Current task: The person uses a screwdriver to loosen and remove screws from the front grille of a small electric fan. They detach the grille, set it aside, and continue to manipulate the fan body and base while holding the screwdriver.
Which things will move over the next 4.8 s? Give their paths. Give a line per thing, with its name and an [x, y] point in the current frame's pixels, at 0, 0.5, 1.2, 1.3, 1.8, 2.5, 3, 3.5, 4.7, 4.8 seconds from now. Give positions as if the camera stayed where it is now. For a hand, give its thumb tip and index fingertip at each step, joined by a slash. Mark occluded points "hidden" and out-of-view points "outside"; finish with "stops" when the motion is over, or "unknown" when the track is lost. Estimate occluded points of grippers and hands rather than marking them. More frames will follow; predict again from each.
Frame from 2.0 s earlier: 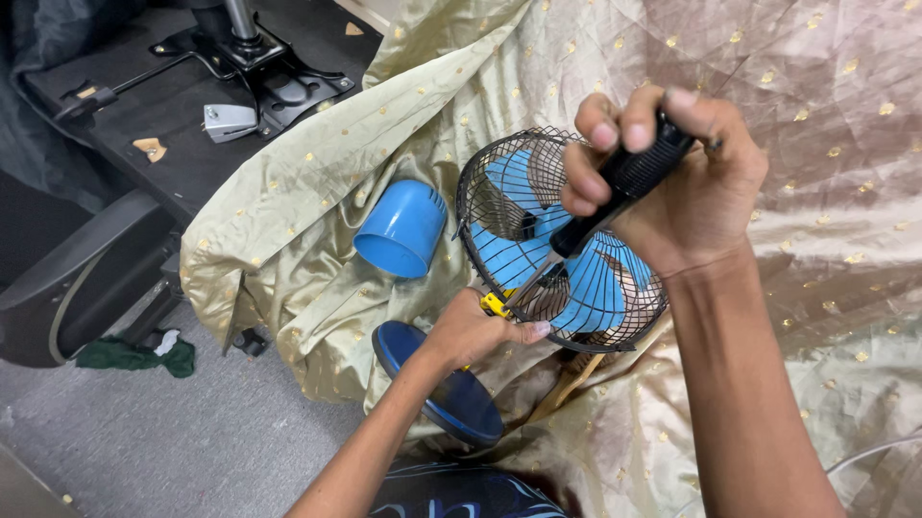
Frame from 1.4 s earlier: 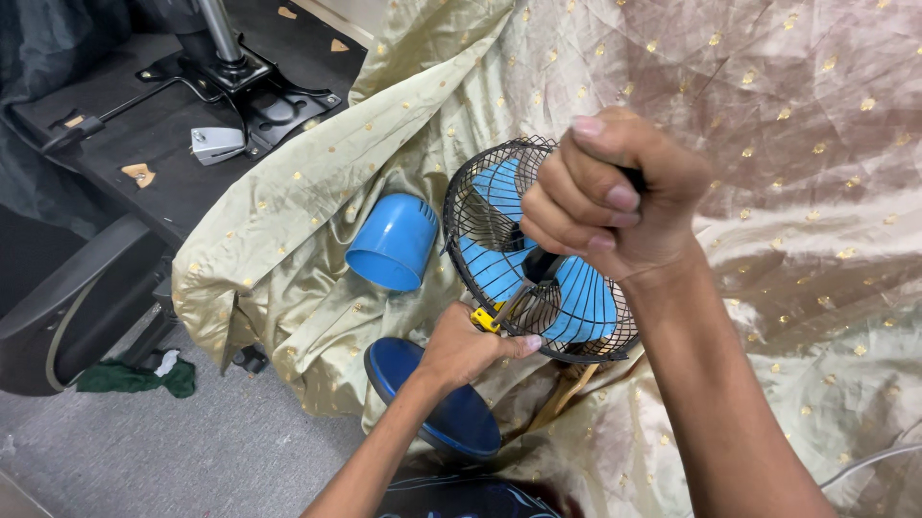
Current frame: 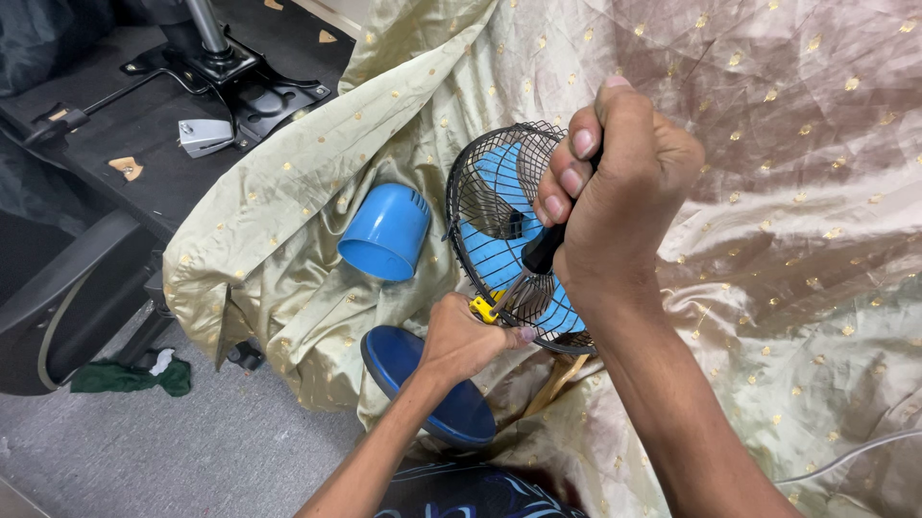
small electric fan with blue blades: [516, 245] [535, 249] [517, 250] [516, 250] [532, 229] [579, 234] [612, 289] [609, 300] stops
black-handled screwdriver: [543, 249] [533, 251] [515, 246] [520, 248] [587, 237] [775, 316] [677, 426] [689, 435] [520, 236] [525, 231]
blue plastic motor cover: [385, 232] [385, 232] [385, 232] [385, 232] [385, 232] [385, 232] [385, 232] [385, 232] [470, 171] [470, 165]
left hand: [531, 337]/[506, 329] [532, 330]/[524, 308] [521, 328]/[500, 319] [523, 328]/[503, 314] [538, 318]/[500, 322] [580, 337]/[531, 347] [619, 368]/[582, 353] [566, 351]/[586, 332] [363, 303]/[349, 290] [344, 296]/[319, 280]
right hand: [616, 87]/[600, 154] [575, 116]/[575, 208] [537, 118]/[589, 177] [549, 112]/[594, 177] [680, 100]/[683, 166] [917, 267]/[908, 283] [681, 343]/[680, 356] [685, 357]/[697, 354] [494, 181]/[505, 182] [498, 172]/[526, 169]

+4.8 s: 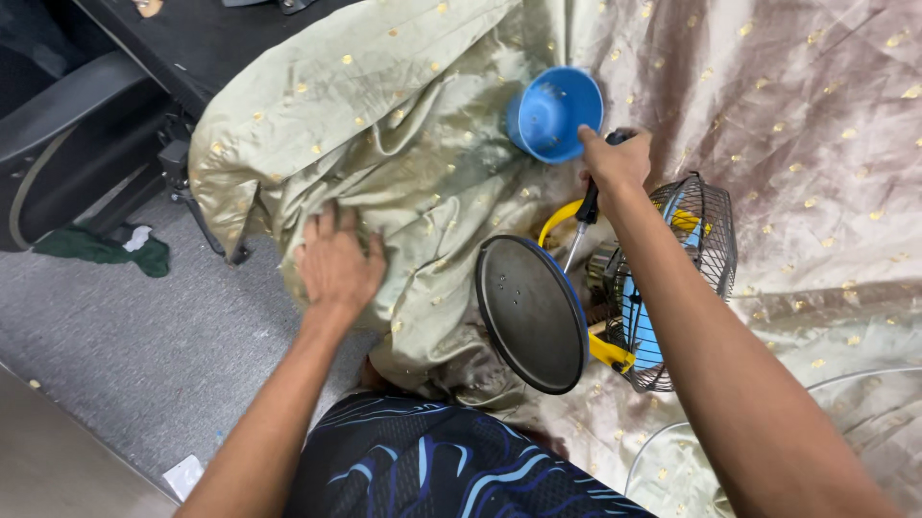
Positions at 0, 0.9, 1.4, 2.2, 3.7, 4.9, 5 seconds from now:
small electric fan with blue blades: [631, 291] [646, 260] [716, 257] [619, 247] [628, 258] [707, 264] [726, 272]
black-handled screwdriver: [589, 206] [737, 342] [808, 338] [708, 244] [667, 419] [668, 398] [678, 402]
blue plastic motor cover: [556, 115] [523, 104] stops
left hand: [378, 234]/[351, 209] [431, 234]/[402, 186] [472, 248]/[460, 197] [557, 383]/[556, 344] [579, 378]/[592, 372] [695, 250]/[673, 169] [720, 255]/[703, 170]
right hand: [582, 131]/[611, 135] [687, 257]/[724, 258] [855, 230]/[890, 260] [664, 219]/[695, 221] [733, 350]/[692, 357] [754, 359]/[726, 354] [768, 373]/[744, 367]

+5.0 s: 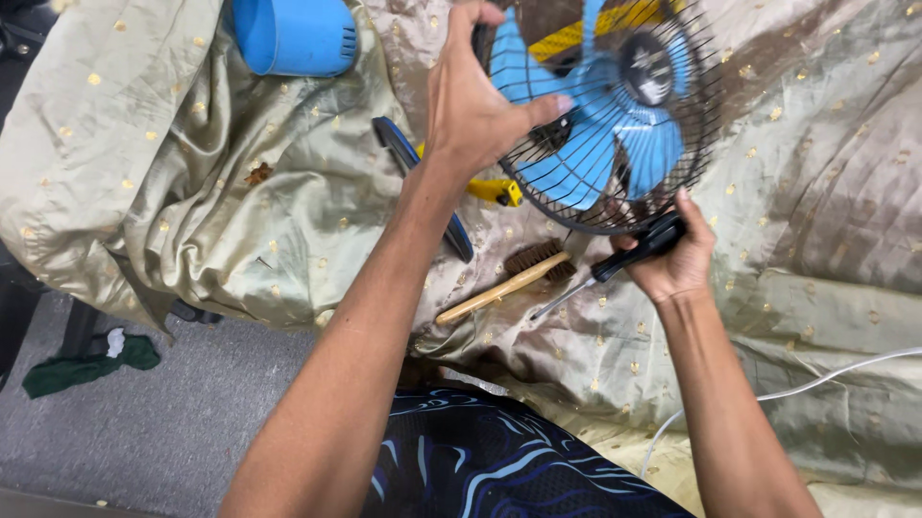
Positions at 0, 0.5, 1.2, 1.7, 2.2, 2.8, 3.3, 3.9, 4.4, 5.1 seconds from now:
small electric fan with blue blades: [583, 115] [633, 78] [631, 98] [659, 137] [564, 99] outside outside outside outside outside
black-handled screwdriver: [614, 263] [670, 233] [654, 247] [660, 271] [611, 374] [420, 288] [415, 279] [475, 252] [482, 249] [686, 294]
blue plastic motor cover: [295, 35] [295, 35] [295, 35] [295, 35] [295, 35] [295, 35] [294, 41] [241, 86] [253, 110] [253, 110]
left hand: [562, 103]/[494, 16] [555, 119]/[482, 22] [476, 188]/[384, 79] [439, 215]/[373, 121] [378, 186]/[386, 126] [328, 130]/[346, 110] [313, 90]/[303, 84] [216, 121]/[197, 79] [374, 205]/[377, 167] [460, 231]/[463, 184]
right hand: [682, 190]/[660, 195] [699, 194]/[719, 142] [638, 222]/[665, 133] [646, 242]/[651, 182] [541, 359]/[524, 341] [353, 253]/[379, 198] [358, 221]/[402, 168] [436, 189]/[456, 148] [424, 210]/[417, 164] [623, 245]/[618, 215]

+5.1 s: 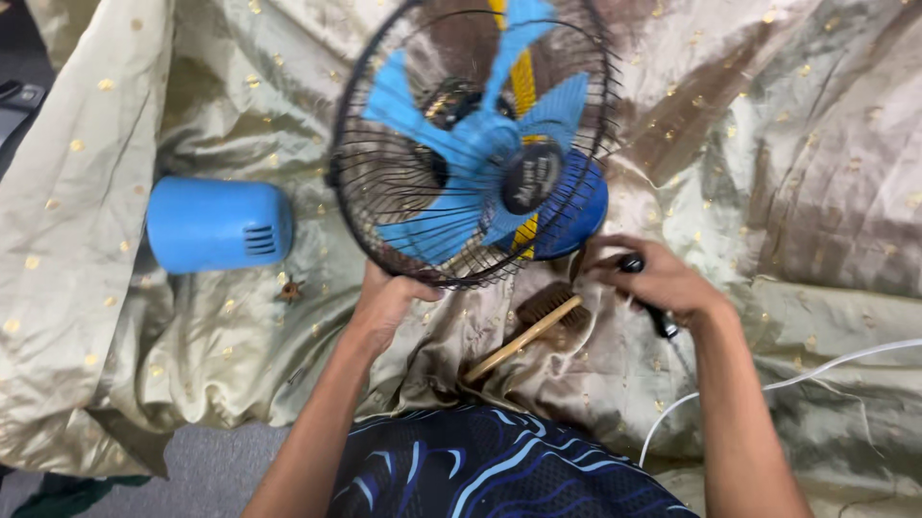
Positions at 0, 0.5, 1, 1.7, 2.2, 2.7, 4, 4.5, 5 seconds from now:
small electric fan with blue blades: [483, 144] [410, 165] [415, 149] [326, 130] [232, 21] [299, 87] [479, 238] [438, 176] [383, 94]
black-handled screwdriver: [660, 317] [586, 268] [625, 230] [557, 182] [531, 189] [528, 282] [560, 315] [564, 273] [547, 215]
left hand: [433, 294]/[427, 247] [389, 298]/[397, 280] [330, 259]/[351, 240] [307, 213]/[319, 198] [215, 160]/[240, 95] [246, 188]/[294, 98] [321, 247]/[289, 233] [322, 176]/[305, 159] [305, 95]/[261, 86]
right hand: [590, 279]/[582, 247] [532, 212]/[540, 208] [565, 201]/[568, 181] [468, 110]/[490, 138] [499, 106]/[487, 87] [488, 257]/[510, 209] [511, 281]/[537, 211] [517, 217]/[544, 168] [520, 112]/[533, 108]

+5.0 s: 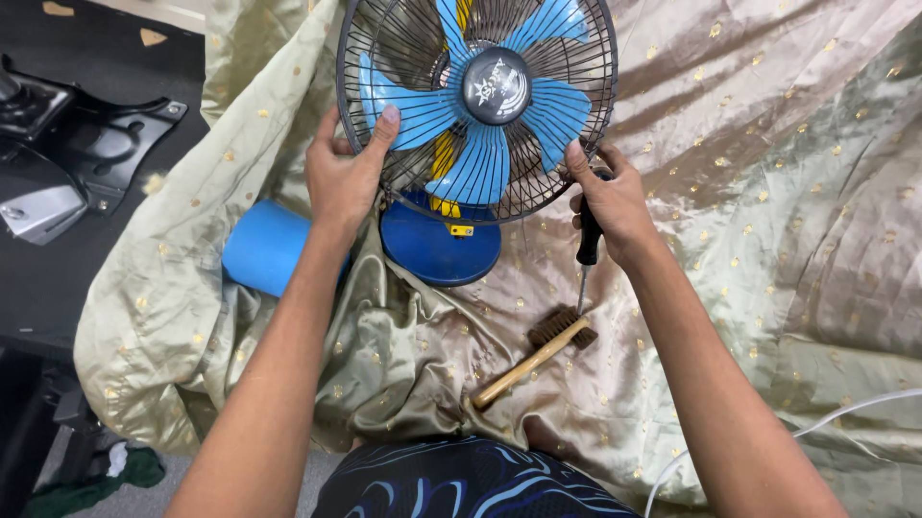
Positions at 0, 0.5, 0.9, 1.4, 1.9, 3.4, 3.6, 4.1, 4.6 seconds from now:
small electric fan with blue blades: [473, 112] [459, 72] [457, 66] [447, 61] [441, 70] [455, 73] [449, 74] [470, 76] [449, 74]
black-handled screwdriver: [588, 245] [553, 222] [598, 214] [575, 264] [575, 303] [532, 183] [518, 173] [525, 179] [521, 158]
left hand: [394, 119]/[357, 111] [469, 196]/[448, 180] [471, 190]/[458, 177] [466, 184]/[450, 177] [461, 185]/[461, 185] [479, 201]/[473, 194] [485, 193]/[475, 182] stops
right hand: [573, 149]/[584, 150] [563, 134]/[576, 127] [670, 177]/[678, 158] [602, 234]/[592, 229] [587, 322]/[570, 292] [554, 210]/[530, 181] [531, 195]/[512, 173] [532, 184]/[532, 171] [534, 182]/[517, 144]

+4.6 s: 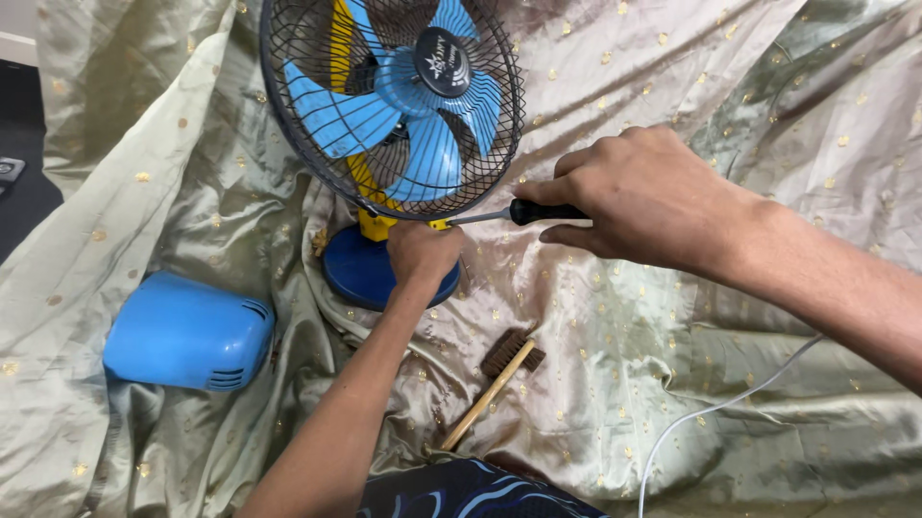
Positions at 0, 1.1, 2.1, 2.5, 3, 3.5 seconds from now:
small electric fan with blue blades: [395, 112] [416, 102] [400, 112] [398, 112] [401, 107] [407, 111]
black-handled screwdriver: [527, 211] [529, 212] [536, 224] [537, 224] [535, 226] [496, 296]
right hand: [548, 235]/[518, 196] [546, 223]/[538, 196] [552, 237]/[530, 219] [550, 236]/[536, 213] [552, 239]/[538, 220] [514, 294]/[494, 293]

